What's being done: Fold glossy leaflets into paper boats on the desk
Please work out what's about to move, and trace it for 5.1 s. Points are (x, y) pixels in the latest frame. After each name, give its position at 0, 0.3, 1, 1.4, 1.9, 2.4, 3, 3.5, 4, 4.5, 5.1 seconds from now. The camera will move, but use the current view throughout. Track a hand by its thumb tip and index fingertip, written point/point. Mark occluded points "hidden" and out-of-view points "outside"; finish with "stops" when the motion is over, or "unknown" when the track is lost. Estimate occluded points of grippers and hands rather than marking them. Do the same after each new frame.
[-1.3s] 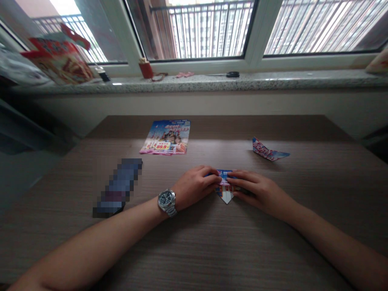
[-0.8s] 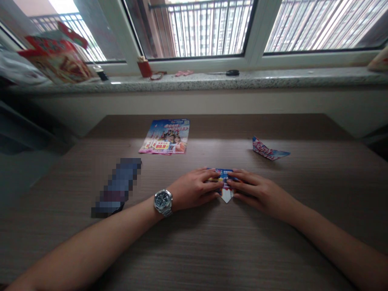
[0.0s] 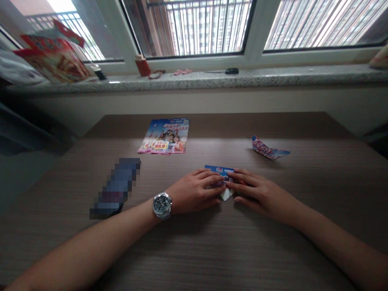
partly folded glossy leaflet: (226, 181) (226, 176) (228, 178) (232, 187) stops
left hand: (221, 202)/(228, 190) (223, 207)/(231, 190) (221, 200)/(227, 181) (222, 209)/(231, 189) (223, 207)/(229, 189) (220, 208)/(228, 190) (222, 206)/(229, 187) (223, 208)/(230, 187) (225, 208)/(230, 190) stops
right hand: (238, 198)/(225, 185) (238, 196)/(227, 180) (241, 194)/(230, 181) (240, 195)/(227, 180) (240, 199)/(226, 184) (241, 202)/(226, 188) (241, 202)/(227, 188) (241, 197)/(228, 187) (241, 186)/(231, 181) (236, 180)/(234, 180) (232, 171)/(233, 173)

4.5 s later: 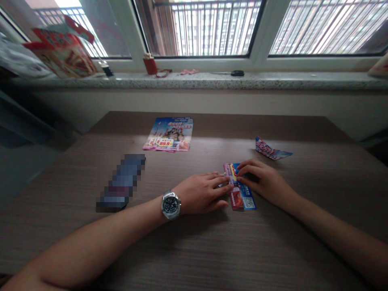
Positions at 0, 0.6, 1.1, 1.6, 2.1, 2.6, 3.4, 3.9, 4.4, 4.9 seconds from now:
partly folded glossy leaflet: (236, 187) (237, 186) (237, 186) (233, 181) stops
left hand: (229, 205)/(234, 188) (229, 205)/(234, 188) (228, 205)/(233, 187) (227, 200)/(230, 182) stops
right hand: (240, 178)/(238, 178) (236, 170)/(237, 171) (234, 161)/(235, 164) (236, 165)/(236, 166) (235, 175)/(236, 176) (239, 193)/(239, 194) (239, 178)/(239, 179) (236, 183)/(239, 185) (240, 201)/(241, 203) (236, 176)/(237, 178)

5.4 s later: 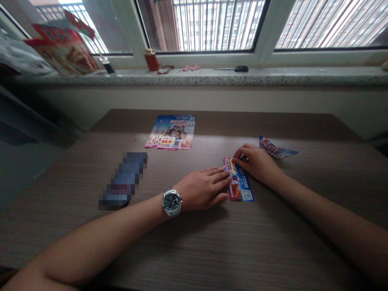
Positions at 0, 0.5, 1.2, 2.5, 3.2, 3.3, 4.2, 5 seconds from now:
left hand: (229, 198)/(233, 179) (228, 197)/(233, 179) (228, 197)/(232, 178) (229, 198)/(233, 180) (225, 188)/(230, 179) (225, 188)/(230, 180) (227, 192)/(230, 182) (222, 184)/(228, 176)
right hand: (234, 159)/(236, 161) (234, 157)/(235, 159) (240, 187)/(232, 172) (242, 190)/(233, 173) (245, 198)/(233, 182) (245, 198)/(232, 182) (245, 204)/(233, 187) (253, 191)/(239, 184)

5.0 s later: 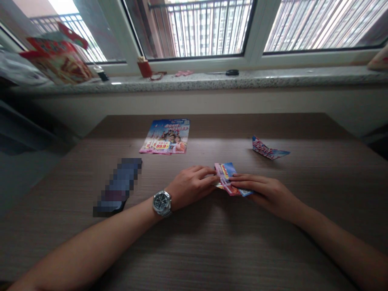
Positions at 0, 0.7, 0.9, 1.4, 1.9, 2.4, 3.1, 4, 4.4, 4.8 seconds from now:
partly folded glossy leaflet: (229, 180) (237, 182) (237, 183) (234, 185) (232, 186) (225, 182) (224, 179) stops
left hand: (216, 187)/(221, 179) (219, 183)/(224, 167) (222, 190)/(232, 176) (224, 207)/(233, 185) (224, 206)/(232, 185) (223, 199)/(228, 179) (219, 190)/(224, 184) (219, 184)/(224, 176) (219, 184)/(224, 179) (220, 193)/(226, 183)
right hand: (246, 193)/(232, 186) (249, 170)/(244, 176) (247, 169)/(244, 176) (250, 168)/(251, 164) (241, 189)/(227, 174) (238, 193)/(226, 180) (237, 196)/(227, 187) (238, 185)/(228, 177) (236, 193)/(223, 182) (237, 193)/(224, 182)

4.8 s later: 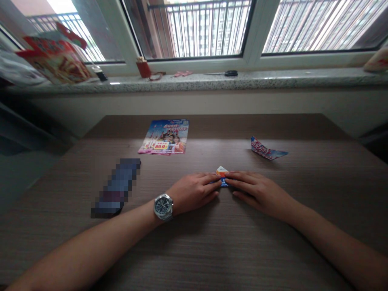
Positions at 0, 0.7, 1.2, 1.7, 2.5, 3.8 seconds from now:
partly folded glossy leaflet: (223, 179) (224, 179) (224, 182) (228, 191) stops
left hand: (219, 193)/(225, 183) (219, 193)/(224, 184) (222, 203)/(228, 190) (226, 215)/(231, 204) (225, 209)/(230, 194) (222, 206)/(230, 193)

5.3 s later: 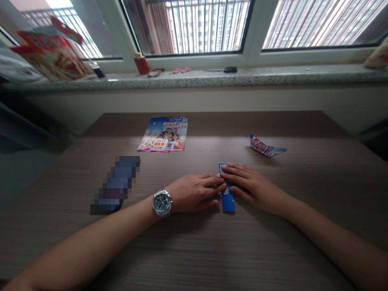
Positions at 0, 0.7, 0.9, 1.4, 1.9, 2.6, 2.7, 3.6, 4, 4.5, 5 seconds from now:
partly folded glossy leaflet: (225, 188) (225, 189) (225, 188) (225, 188) (225, 187) (226, 187) (225, 187) (221, 181) stops
left hand: (220, 204)/(229, 189) (222, 207)/(231, 188) (222, 207)/(231, 188) (221, 206)/(231, 188) (222, 205)/(230, 188) (222, 206)/(230, 189) (222, 206)/(231, 189) (216, 191)/(226, 180) stops
right hand: (232, 189)/(220, 176) (235, 182)/(223, 176) (235, 180)/(230, 178) (233, 180)/(233, 182) (232, 178)/(233, 179) (229, 161)/(231, 164) (229, 161)/(231, 164) (227, 173)/(229, 173) (228, 179)/(230, 180) (230, 193)/(232, 194) (232, 198)/(233, 198)

